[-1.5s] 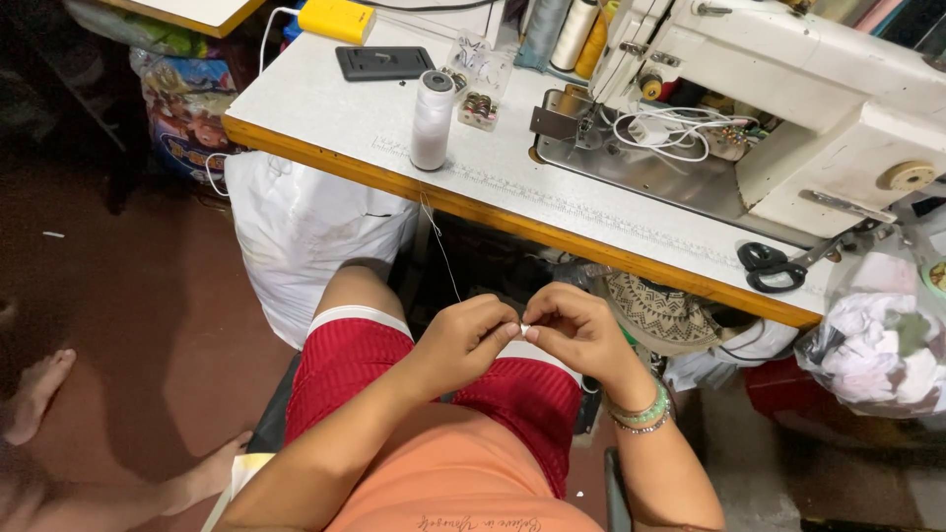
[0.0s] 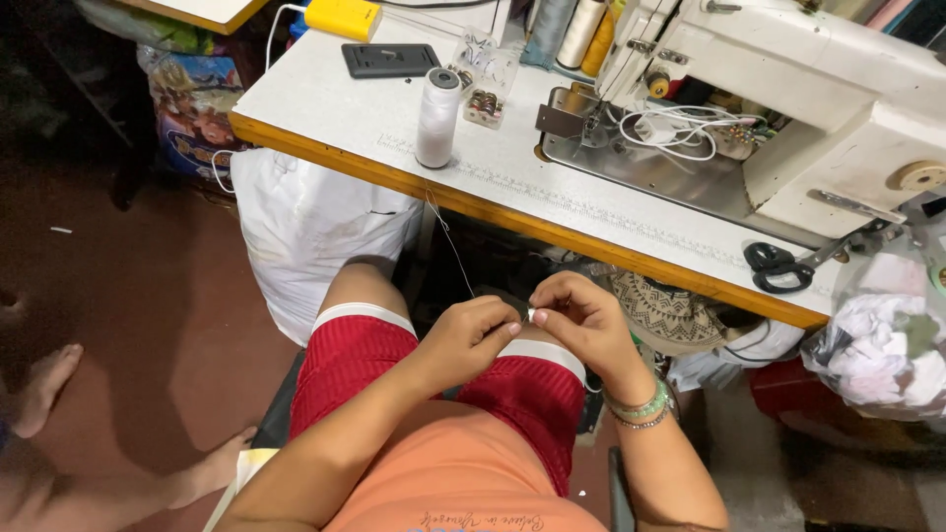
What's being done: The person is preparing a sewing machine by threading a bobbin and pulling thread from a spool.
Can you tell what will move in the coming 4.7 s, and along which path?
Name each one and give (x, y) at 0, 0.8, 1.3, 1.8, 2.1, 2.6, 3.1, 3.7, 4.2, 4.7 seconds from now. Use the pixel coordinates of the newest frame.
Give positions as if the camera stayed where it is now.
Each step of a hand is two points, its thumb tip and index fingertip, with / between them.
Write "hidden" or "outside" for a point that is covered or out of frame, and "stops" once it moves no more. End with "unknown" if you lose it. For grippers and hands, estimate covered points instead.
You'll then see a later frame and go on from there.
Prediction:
small metal bobbin: (531, 315) (538, 320) (540, 336) (545, 342) (525, 318) (549, 313) (549, 351) (542, 358) (529, 340) (529, 349)
left hand: (518, 320)/(521, 328) (525, 333)/(525, 337) (521, 336)/(519, 341) stops
right hand: (533, 311)/(535, 309) (538, 320)/(540, 317) (538, 335)/(539, 330) (540, 341)/(542, 337) (528, 320)/(531, 321) (551, 314)/(555, 311) (545, 348)/(548, 344) (541, 352)/(545, 351) (529, 337)/(530, 340) (530, 344)/(534, 347)

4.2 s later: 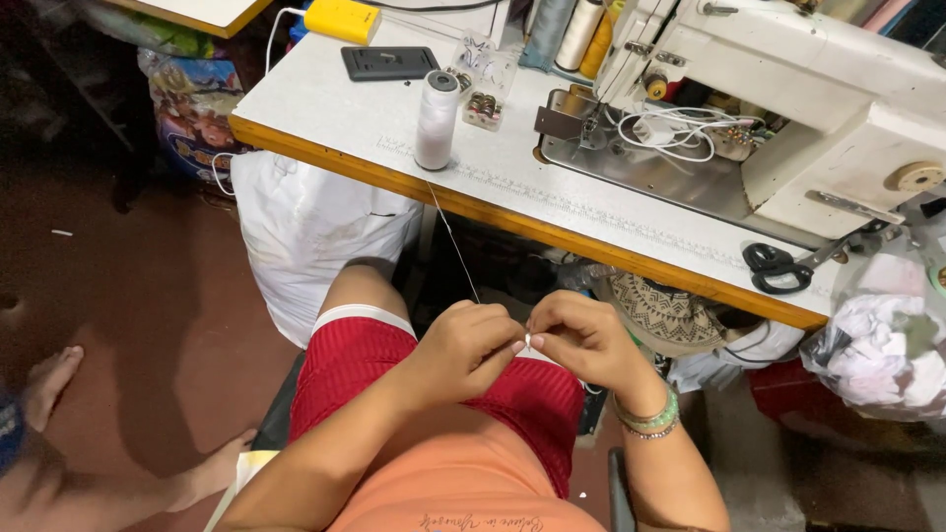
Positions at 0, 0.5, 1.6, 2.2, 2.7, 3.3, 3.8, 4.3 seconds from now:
left hand: (523, 342)/(522, 347) (520, 341)/(518, 344) (514, 338)/(517, 341) (453, 311)/(459, 250) (414, 242)/(421, 212) (312, 484)/(320, 482) (284, 419)/(299, 425) (382, 238)/(359, 255)
right hand: (527, 337)/(528, 340) (528, 344)/(532, 347) (519, 338)/(523, 340) (531, 327)/(533, 267) (566, 262)/(568, 232) (575, 256)/(575, 234) (583, 253)/(585, 241) (599, 231)/(605, 226)

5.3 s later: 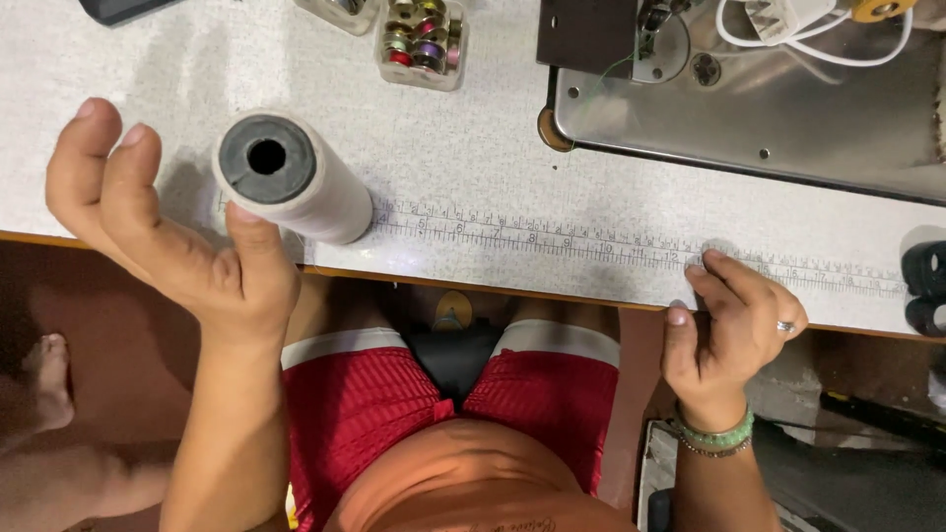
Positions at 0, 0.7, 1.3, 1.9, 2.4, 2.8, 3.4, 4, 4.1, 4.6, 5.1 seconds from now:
small metal bobbin: hidden hidden hidden hidden hidden hidden hidden hidden hidden (457, 501) outside
left hand: (238, 202)/(143, 135) (243, 206)/(161, 132) (240, 200)/(157, 123) (234, 206)/(138, 135) (290, 283)/(219, 266) (235, 312)/(165, 310) (172, 373)/(200, 354) (242, 474)/(316, 488) (295, 413)/(339, 438) (393, 455)/(468, 433) (444, 501)/(486, 479)
right hand: (684, 306)/(690, 273) (687, 305)/(694, 273) (689, 302)/(693, 269) (641, 336)/(640, 311) (523, 360)/(518, 347) (496, 372)/(487, 354) (359, 387)/(323, 318) outside/(332, 513) outside/(367, 530) outside outside

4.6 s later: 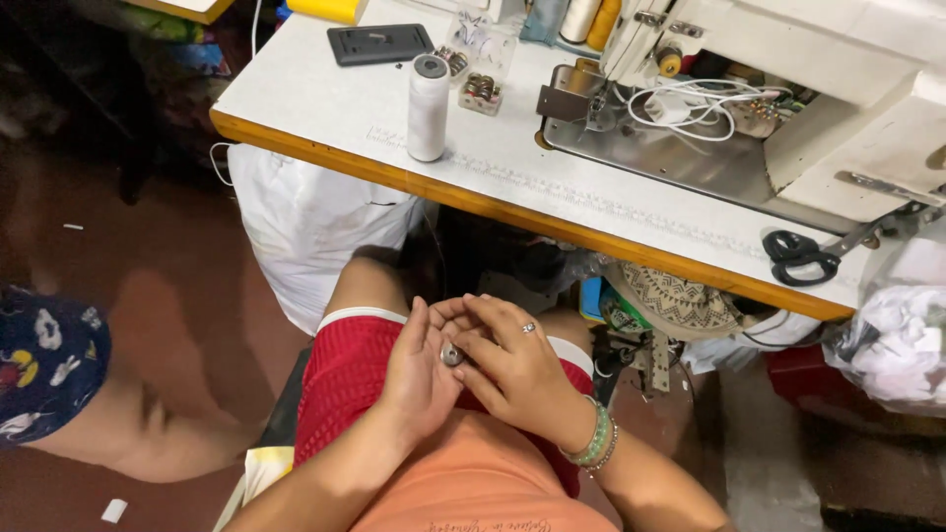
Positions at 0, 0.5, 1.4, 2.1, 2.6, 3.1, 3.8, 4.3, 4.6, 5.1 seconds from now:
small metal bobbin: (451, 355) (460, 367) (502, 347) (487, 362) (486, 365) (467, 344) (472, 347) (484, 361) stops
white thread strand: hidden hidden hidden (434, 265) (447, 272) (445, 270) (455, 278) (443, 285) (450, 276) (456, 278)
left hand: (416, 296)/(467, 303) (448, 307)/(477, 309) (467, 350)/(473, 319) (485, 373)/(485, 350) (484, 372)/(482, 360) (460, 354)/(460, 336) (469, 365)/(472, 345) (479, 379)/(482, 359) (480, 383)/(482, 362) (475, 375)/(480, 356)
right hand: (454, 368)/(453, 339) (468, 372)/(464, 347) (510, 358)/(493, 347) (497, 351)/(484, 371) (492, 349)/(483, 372) (481, 370)/(470, 371) (485, 389)/(506, 397) (495, 376)/(500, 388) (482, 381)/(498, 389) (483, 379)/(499, 387)

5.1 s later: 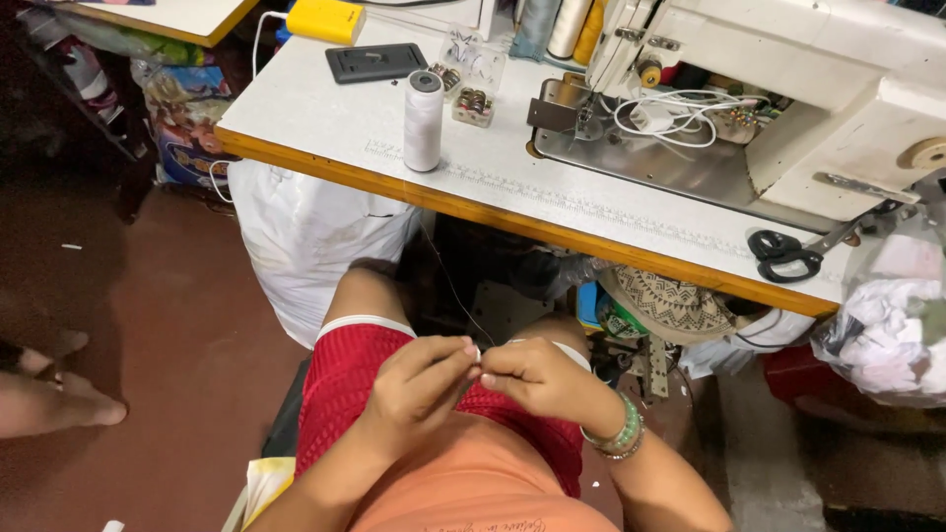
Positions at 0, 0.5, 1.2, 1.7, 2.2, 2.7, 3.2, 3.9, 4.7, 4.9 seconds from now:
small metal bobbin: (476, 355) (470, 365) (289, 313) (376, 323) (458, 345) (464, 347) (467, 354) (467, 356) (463, 356) (472, 362)
left hand: (470, 373)/(474, 354) (468, 380)/(464, 357) (284, 332)/(270, 315) (377, 335)/(367, 315) (454, 356)/(453, 339) (460, 359)/(461, 343) (464, 373)/(464, 352) (463, 370)/(464, 353) (460, 367)/(458, 353) (468, 373)/(468, 359)
right hand: (478, 377)/(494, 386) (478, 366)/(488, 376) (483, 345)/(506, 356) (486, 331)/(475, 310) (472, 365)/(449, 334) (477, 371)/(481, 383) (469, 383)/(478, 388) (475, 392)/(492, 397) (471, 395)/(500, 402) (487, 374)/(490, 385)

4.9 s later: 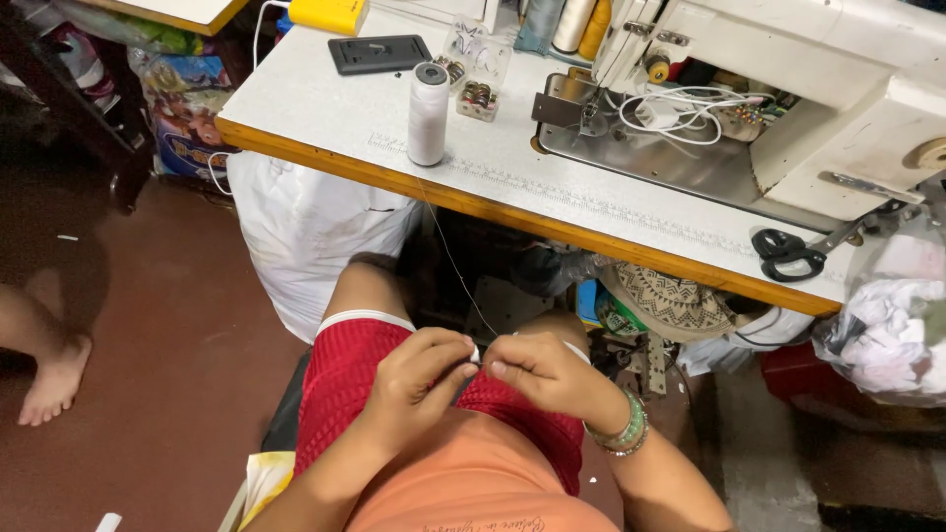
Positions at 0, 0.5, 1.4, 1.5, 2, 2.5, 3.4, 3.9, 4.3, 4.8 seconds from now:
small metal bobbin: (475, 355) (469, 356) (474, 360) (472, 359) (468, 349) (466, 350) (468, 349) (456, 340) stops
white thread strand: (458, 275) (468, 274) (476, 265) (478, 266) (470, 270) (466, 271) (473, 268) (475, 272) (476, 266) (471, 273)
left hand: (471, 366)/(471, 351) (467, 369)/(464, 351) (469, 370)/(471, 356) (468, 369)/(469, 354) (466, 362)/(464, 347) (465, 361)/(462, 347) (464, 362)/(464, 345) (453, 350)/(449, 337) stops
right hand: (489, 366)/(492, 378) (473, 379)/(488, 383) (480, 348)/(481, 355) (481, 350)/(482, 356) (478, 360)/(493, 370) (477, 360)/(493, 370) (477, 349)/(452, 340) (472, 367)/(465, 377) (477, 356)/(470, 368) (478, 368)/(471, 376)

